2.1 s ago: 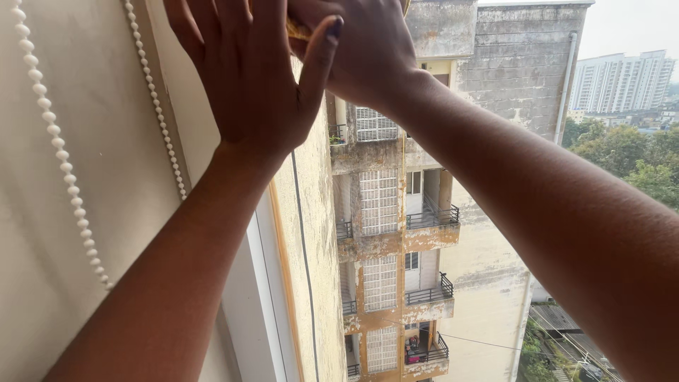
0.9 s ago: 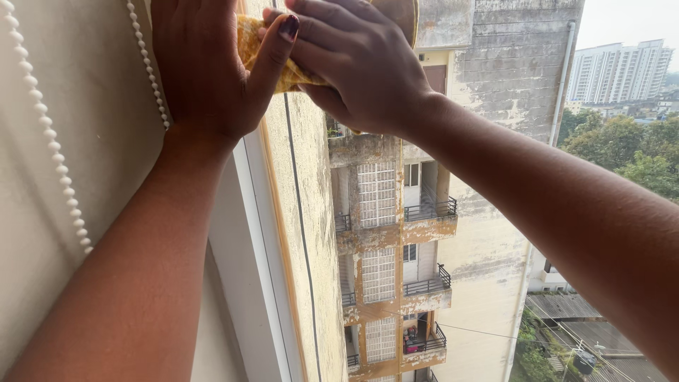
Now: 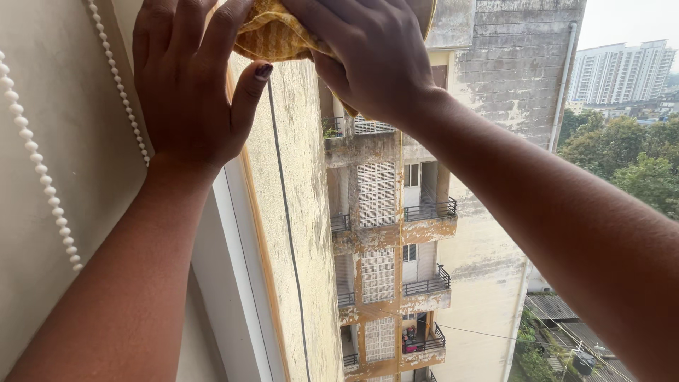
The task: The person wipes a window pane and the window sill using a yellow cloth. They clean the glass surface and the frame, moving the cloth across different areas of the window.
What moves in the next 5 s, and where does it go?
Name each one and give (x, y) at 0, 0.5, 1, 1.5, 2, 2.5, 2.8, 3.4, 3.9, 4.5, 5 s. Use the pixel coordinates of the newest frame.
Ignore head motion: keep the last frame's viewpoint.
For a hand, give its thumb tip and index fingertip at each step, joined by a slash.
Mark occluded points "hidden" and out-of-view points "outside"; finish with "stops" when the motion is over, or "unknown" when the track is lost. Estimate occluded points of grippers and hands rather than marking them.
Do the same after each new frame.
yellow cloth: (318, 27) (327, 135) (423, 9) (340, 168) (434, 33) (376, 121) (413, 162) (468, 37) (419, 157) (501, 44) (499, 153)
left hand: (266, 64)/(239, 1) (275, 78)/(249, 28) (259, 66)/(257, 3) (283, 85)/(253, 3) (296, 112)/(292, 17) (288, 100)/(290, 21) (291, 97)/(282, 21) (292, 94)/(278, 15) (286, 107)/(283, 20) (279, 102)/(274, 24) (275, 96)/(262, 27)
right hand: (318, 44)/(287, 0) (311, 160)/(281, 129) (353, 12)/outside (328, 189)/(301, 157) (411, 51)/(410, 2) (350, 145)/(339, 103) (401, 182)/(373, 162) (440, 57)/(449, 4) (408, 176)/(381, 156) (473, 69)/(485, 26) (483, 167)/(464, 147)

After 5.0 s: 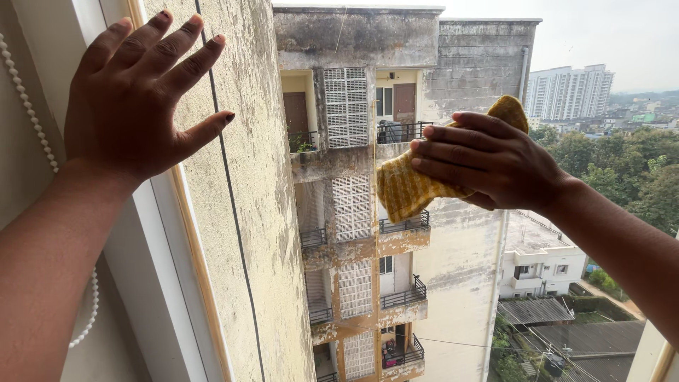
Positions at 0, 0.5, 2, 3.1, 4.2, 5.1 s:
yellow cloth: (448, 164) (515, 39) (489, 184) (474, 198) (518, 161) (530, 118)
left hand: (226, 110)/(208, 42) (223, 104)/(202, 40) (229, 112)/(210, 45) (234, 107)/(214, 42) (509, 124)/(512, 59) (547, 137)/(529, 44)
right hand: (435, 178)/(414, 160) (489, 42)/outside (480, 193)/(455, 177) (465, 205)/(443, 190) (508, 178)/(490, 152) (506, 138)/(507, 98)

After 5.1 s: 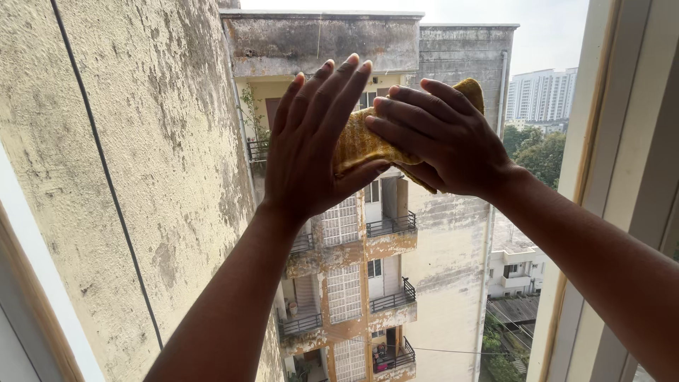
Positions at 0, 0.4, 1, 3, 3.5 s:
yellow cloth: (401, 136) (459, 83) (474, 150) hidden (571, 42)
left hand: (393, 157)/(359, 70) (445, 93)/(445, 32) (460, 172)/(468, 124) outside/(538, 16) (556, 45)/(564, 25)
right hand: (385, 154)/(373, 117) (423, 101)/(458, 50) (452, 168)/(478, 137) (645, 2)/(641, 16) (641, 9)/(639, 21)

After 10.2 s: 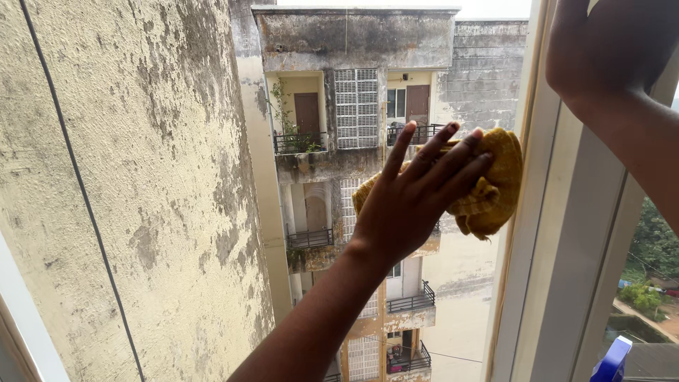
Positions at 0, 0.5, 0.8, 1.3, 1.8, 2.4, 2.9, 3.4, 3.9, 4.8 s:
yellow cloth: (458, 183) (416, 36) (424, 132) (399, 83) (366, 38) (389, 196) (380, 39) (416, 269) (337, 54) (389, 254)
left hand: (445, 181)/(485, 154) (392, 46)/outside (413, 137)/(449, 104) (386, 82)/(427, 47) (360, 42)/outside (390, 203)/(422, 182) (382, 48)/(385, 0) (419, 271)/(438, 258) (340, 65)/(336, 27) (395, 257)/(425, 242)

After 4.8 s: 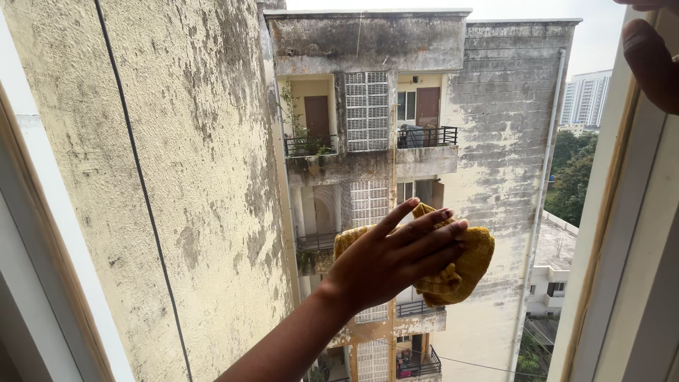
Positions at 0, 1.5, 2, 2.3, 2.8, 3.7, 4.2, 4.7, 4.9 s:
yellow cloth: (426, 255) (394, 152) (452, 200) (451, 195) (400, 104) (376, 81) (382, 151) (346, 63) (348, 103)
left hand: (432, 258)/(464, 243) (397, 155)/(415, 120) (460, 207)/(502, 187) (441, 190)/(491, 178) (396, 115)/(412, 73) (378, 73)/(366, 17) (359, 187)/(378, 136) (323, 77)/(327, 27) (321, 137)/(321, 85)
right hand: (607, 36)/(603, 25) (624, 42)/(619, 38) (620, 46)/(617, 39) (612, 43)/(612, 38) (594, 47)/(597, 42) (394, 104)/(397, 53) (394, 166)/(398, 140) (371, 71)/(341, 35) (336, 130)/(332, 97)

